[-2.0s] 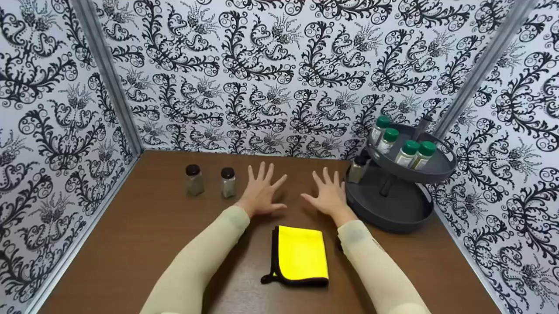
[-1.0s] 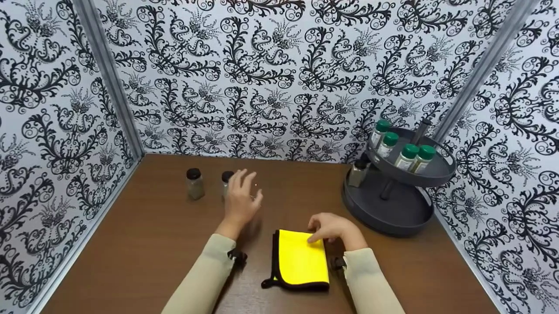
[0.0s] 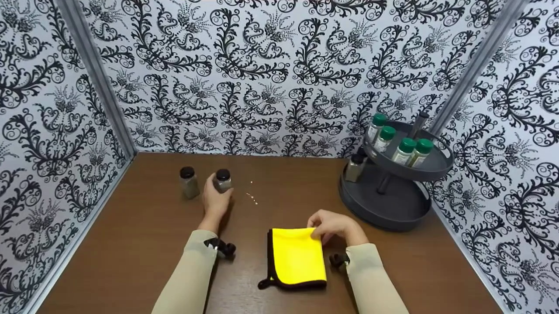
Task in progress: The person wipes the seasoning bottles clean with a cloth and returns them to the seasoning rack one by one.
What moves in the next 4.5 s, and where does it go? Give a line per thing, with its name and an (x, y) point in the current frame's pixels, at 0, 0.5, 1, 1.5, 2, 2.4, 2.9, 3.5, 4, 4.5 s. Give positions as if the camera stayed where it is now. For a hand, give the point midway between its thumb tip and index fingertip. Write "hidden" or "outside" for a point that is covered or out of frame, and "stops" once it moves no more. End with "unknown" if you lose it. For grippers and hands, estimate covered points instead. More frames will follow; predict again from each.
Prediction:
black-capped glass seasoning bottle: (224, 181) (223, 183) (233, 184) (251, 183) (273, 193) (278, 199) stops
yellow cloth with black trim: (297, 256) (295, 254) (291, 223) (292, 197) (296, 190) (298, 189) (296, 187) (291, 194) stops
left hand: (224, 183) (226, 186) (236, 187) (254, 187) (276, 199) (280, 203) stops
right hand: (313, 241) (308, 234) (310, 212) (309, 195) (307, 192) (302, 194) (294, 199) (293, 203) (297, 201) (292, 204)

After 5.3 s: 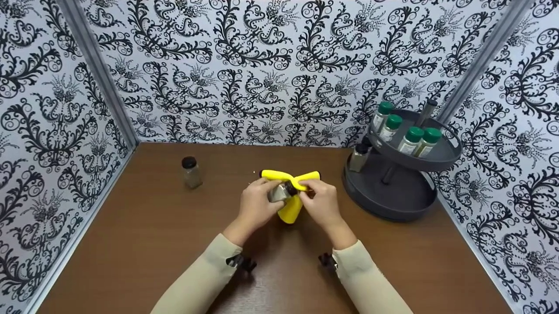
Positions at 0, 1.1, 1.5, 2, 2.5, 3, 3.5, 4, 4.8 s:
yellow cloth with black trim: (293, 201) (297, 185) (298, 187) (294, 196) (297, 187) (296, 205) (291, 203) (288, 206) (296, 208)
right hand: (301, 189) (297, 193) (301, 190) (301, 191) (293, 197) (299, 191) (299, 191) (293, 195) (302, 189)

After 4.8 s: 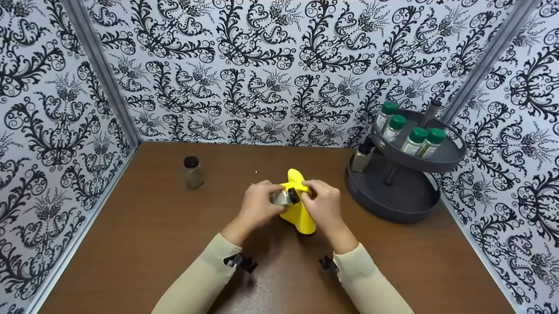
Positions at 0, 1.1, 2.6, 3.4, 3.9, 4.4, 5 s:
black-capped glass seasoning bottle: (284, 197) (284, 198) (283, 191) (275, 182) (286, 192) (286, 192) (277, 182)
yellow cloth with black trim: (299, 208) (298, 207) (295, 186) (281, 211) (299, 193) (298, 193) (280, 210)
left hand: (287, 200) (288, 201) (287, 189) (278, 181) (290, 190) (290, 190) (280, 181)
right hand: (304, 190) (300, 193) (299, 189) (289, 199) (301, 187) (299, 189) (289, 201)

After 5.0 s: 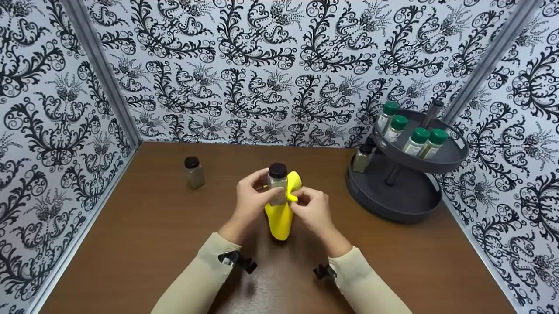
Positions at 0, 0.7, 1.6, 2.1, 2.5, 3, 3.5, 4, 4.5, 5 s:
black-capped glass seasoning bottle: (278, 182) (284, 191) (278, 184) (279, 185) (287, 193) (285, 190) (273, 179) (280, 184) (286, 191) (278, 183)
yellow cloth with black trim: (281, 211) (295, 206) (284, 211) (287, 211) (301, 192) (298, 193) (278, 212) (290, 210) (300, 191) (286, 209)
left hand: (281, 181) (288, 189) (282, 183) (282, 183) (291, 191) (289, 189) (276, 178) (284, 183) (290, 189) (281, 181)
right hand: (290, 202) (298, 194) (291, 199) (292, 198) (303, 189) (299, 191) (286, 202) (293, 196) (301, 189) (292, 198)

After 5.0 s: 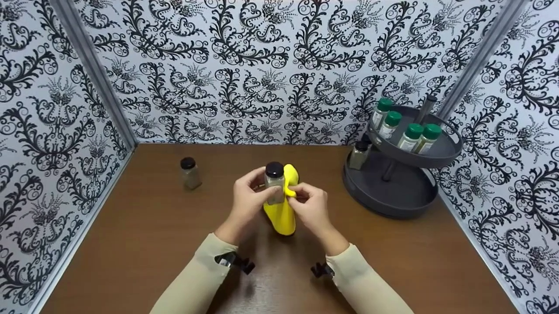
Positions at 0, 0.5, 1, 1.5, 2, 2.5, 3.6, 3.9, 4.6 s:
black-capped glass seasoning bottle: (274, 181) (272, 180) (282, 191) (272, 193) (267, 194) (268, 194) (271, 195) (274, 193) (280, 193)
yellow cloth with black trim: (282, 208) (283, 209) (297, 191) (299, 192) (299, 191) (299, 191) (297, 194) stops
left hand: (276, 180) (275, 179) (287, 190) (275, 194) (271, 196) (270, 196) (275, 199) (278, 198) (286, 196)
right hand: (288, 196) (287, 196) (297, 186) (312, 178) (316, 177) (316, 178) (312, 180) (308, 181) (295, 189)

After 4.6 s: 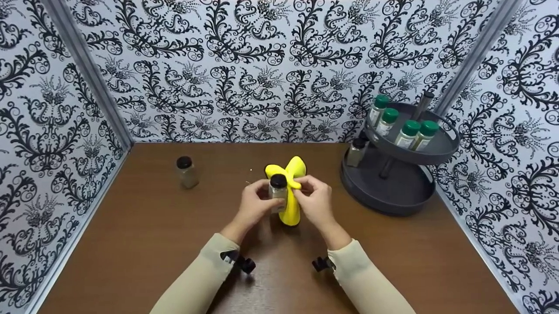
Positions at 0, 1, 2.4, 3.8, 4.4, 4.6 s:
black-capped glass seasoning bottle: (278, 191) (274, 185) (265, 176) (275, 184) (270, 181) (277, 186)
yellow cloth with black trim: (291, 190) (287, 207) (275, 207) (284, 209) (284, 205) (292, 193)
left hand: (283, 194) (279, 186) (270, 177) (281, 185) (276, 183) (283, 188)
right hand: (292, 187) (289, 192) (283, 195) (289, 192) (287, 192) (294, 186)

